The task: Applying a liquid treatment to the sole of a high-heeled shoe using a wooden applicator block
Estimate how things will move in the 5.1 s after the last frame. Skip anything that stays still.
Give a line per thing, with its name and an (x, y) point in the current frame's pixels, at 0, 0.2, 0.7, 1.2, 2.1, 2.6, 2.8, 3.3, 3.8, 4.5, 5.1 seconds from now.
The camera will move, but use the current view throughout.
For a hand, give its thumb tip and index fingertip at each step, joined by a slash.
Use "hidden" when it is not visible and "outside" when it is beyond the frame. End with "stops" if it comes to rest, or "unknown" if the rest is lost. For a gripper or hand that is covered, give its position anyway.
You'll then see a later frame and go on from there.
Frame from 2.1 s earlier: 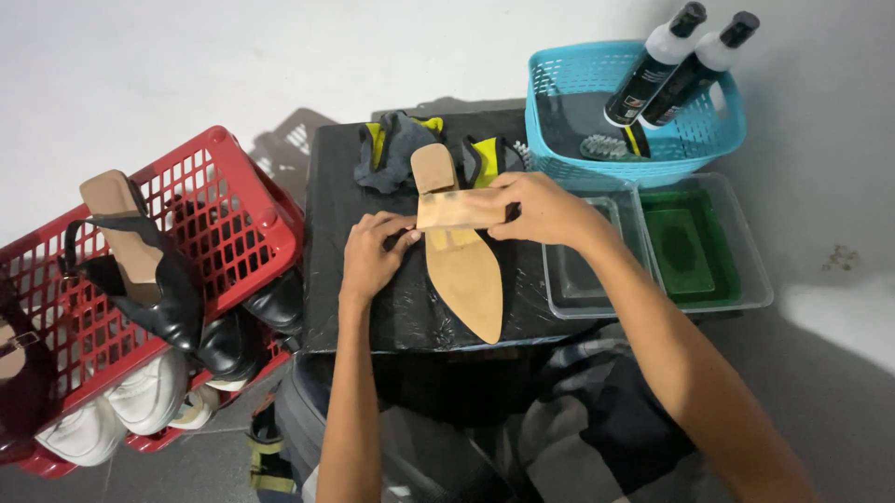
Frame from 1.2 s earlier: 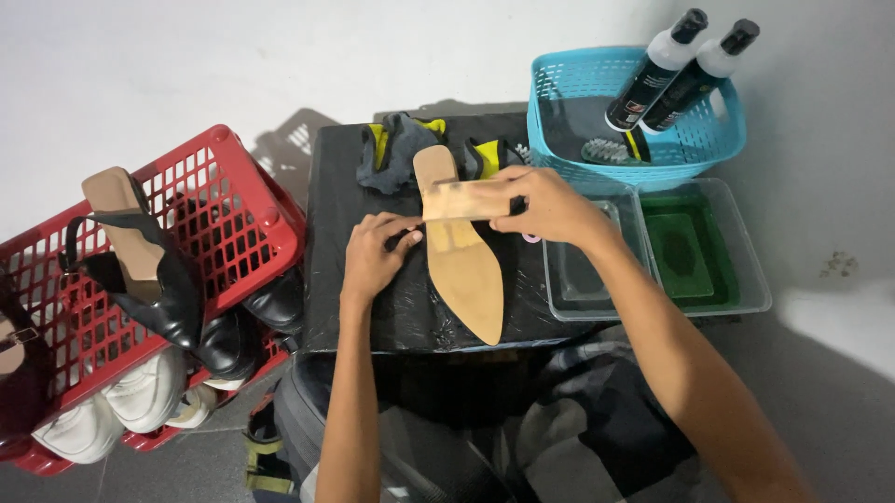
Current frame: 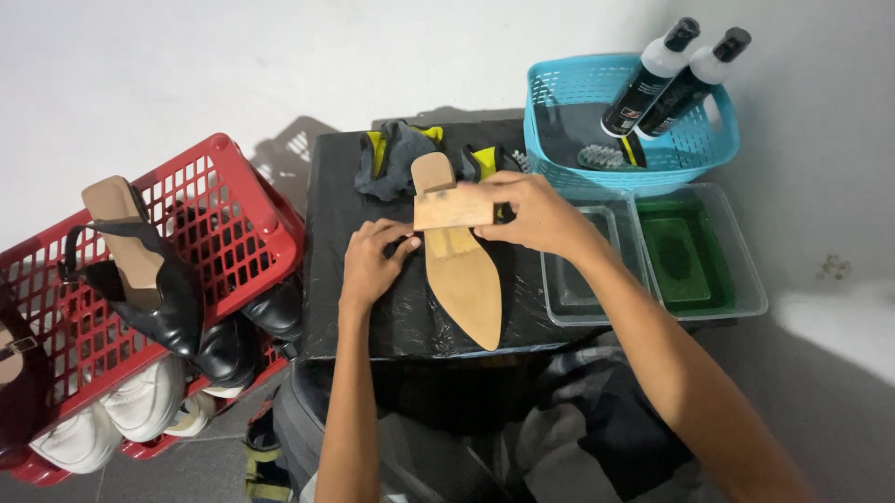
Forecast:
right hand: (479, 228)/(463, 188) (472, 223)/(464, 160) (474, 221)/(465, 179) (481, 222)/(470, 179) (472, 226)/(465, 168) (476, 229)/(462, 172) (477, 225)/(464, 171) (477, 226)/(461, 172) (476, 226)/(462, 173) (476, 231)/(463, 177) (474, 237)/(461, 185)

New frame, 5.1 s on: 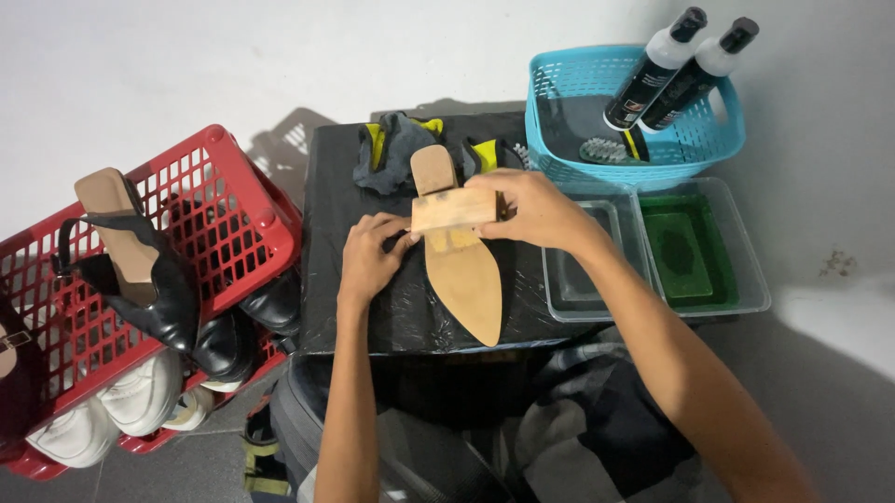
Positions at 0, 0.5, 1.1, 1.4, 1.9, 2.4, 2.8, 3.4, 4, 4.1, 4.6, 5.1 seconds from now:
wooden block brush: (454, 210) (459, 212) (456, 221) (455, 223) (468, 217) (468, 199) (471, 200) (477, 199) (486, 210) (486, 213) (484, 193) (488, 209)
right hand: (475, 231)/(461, 178) (479, 237)/(469, 183) (475, 235)/(465, 201) (477, 241)/(465, 213) (492, 241)/(480, 208) (490, 224)/(484, 196) (493, 231)/(485, 194) (500, 228)/(482, 186) (512, 233)/(493, 195) (514, 232)/(493, 195) (510, 216)/(493, 182) (514, 227)/(496, 195)

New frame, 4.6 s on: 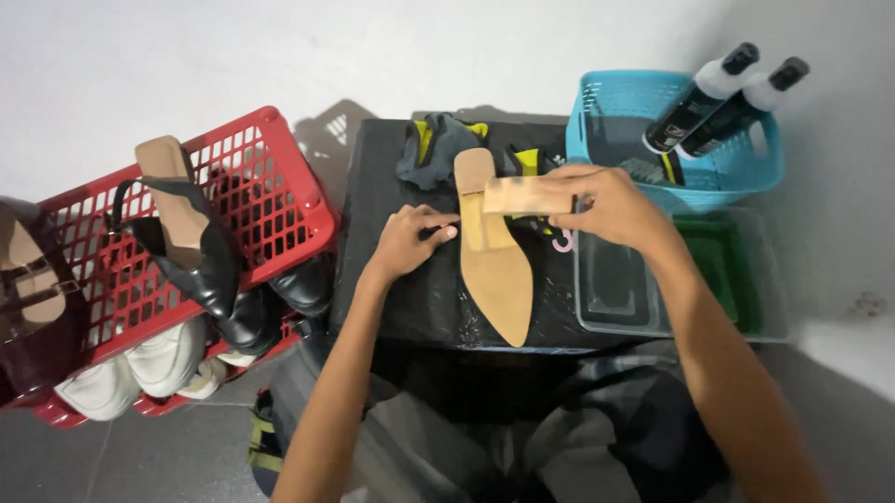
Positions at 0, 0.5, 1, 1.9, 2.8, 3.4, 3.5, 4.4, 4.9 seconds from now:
wooden block brush: (527, 196) (530, 211) (526, 195) (525, 197) (523, 190) (504, 196) (495, 216) (500, 204) (502, 218)
left hand: (454, 231)/(460, 216) (456, 229)/(460, 217) (457, 231)/(461, 218) (455, 271)/(457, 218) (454, 264)/(457, 218) (451, 255)/(458, 219) (451, 256)/(454, 222) (448, 236)/(456, 218) (448, 237)/(456, 218)
right hand: (550, 221)/(537, 186) (554, 231)/(539, 198) (548, 215)/(534, 188) (549, 215)/(538, 197) (548, 212)/(539, 200) (522, 220)/(520, 215) (515, 238)/(513, 223) (518, 226)/(510, 200) (525, 237)/(513, 207)

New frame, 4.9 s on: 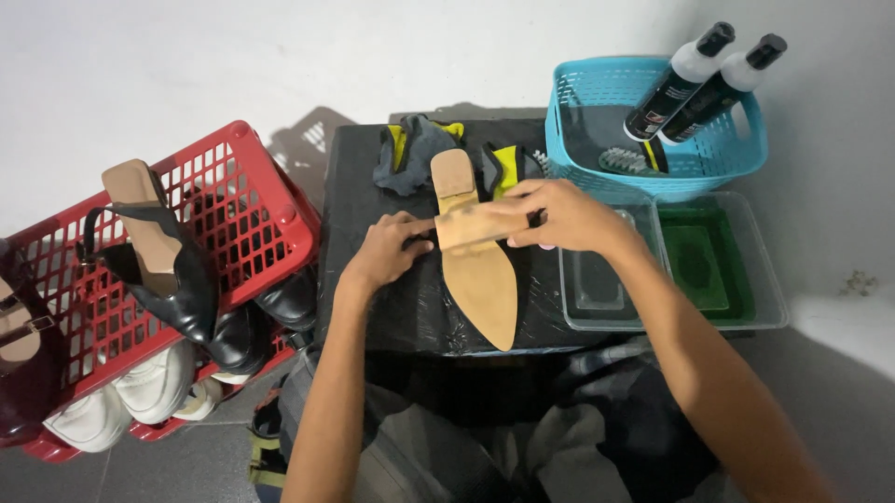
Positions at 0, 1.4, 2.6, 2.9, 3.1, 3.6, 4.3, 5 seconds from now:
wooden block brush: (481, 224) (492, 207) (476, 218) stops
right hand: (505, 242)/(492, 211) (517, 232)/(511, 211) (493, 237)/(490, 221) (494, 242)/(495, 216) (497, 237)/(482, 204) (509, 192)/(481, 168) (512, 197)/(490, 174) (471, 232)/(461, 219)

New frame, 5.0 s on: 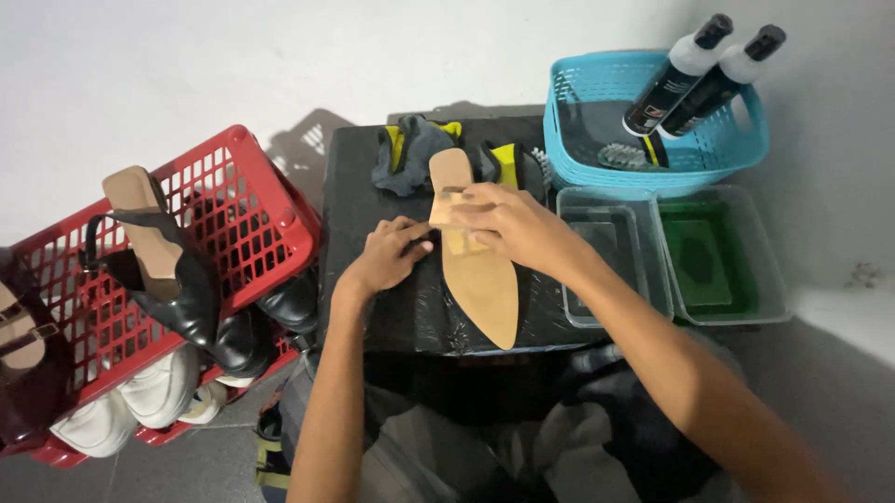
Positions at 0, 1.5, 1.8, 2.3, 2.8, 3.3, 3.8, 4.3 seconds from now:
right hand: (469, 231)/(458, 218) (462, 222)/(460, 213) (467, 232)/(455, 211) (473, 247)/(468, 222) (469, 233)/(485, 233) (484, 226)/(490, 224) (492, 238)/(498, 221) (497, 240)/(470, 223)

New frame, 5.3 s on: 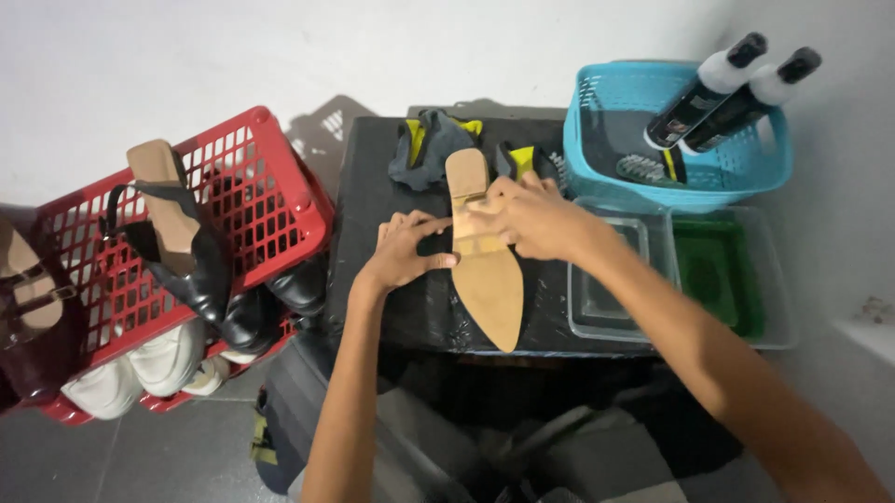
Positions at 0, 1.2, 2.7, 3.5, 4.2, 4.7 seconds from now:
wooden block brush: (487, 219) (509, 188) (502, 211) (488, 229) (476, 223) (471, 221)
right hand: (499, 253)/(501, 232) (512, 198)/(503, 157) (493, 243)/(502, 218) (492, 259)/(491, 226) (475, 253)/(468, 209) (471, 246)/(458, 216)

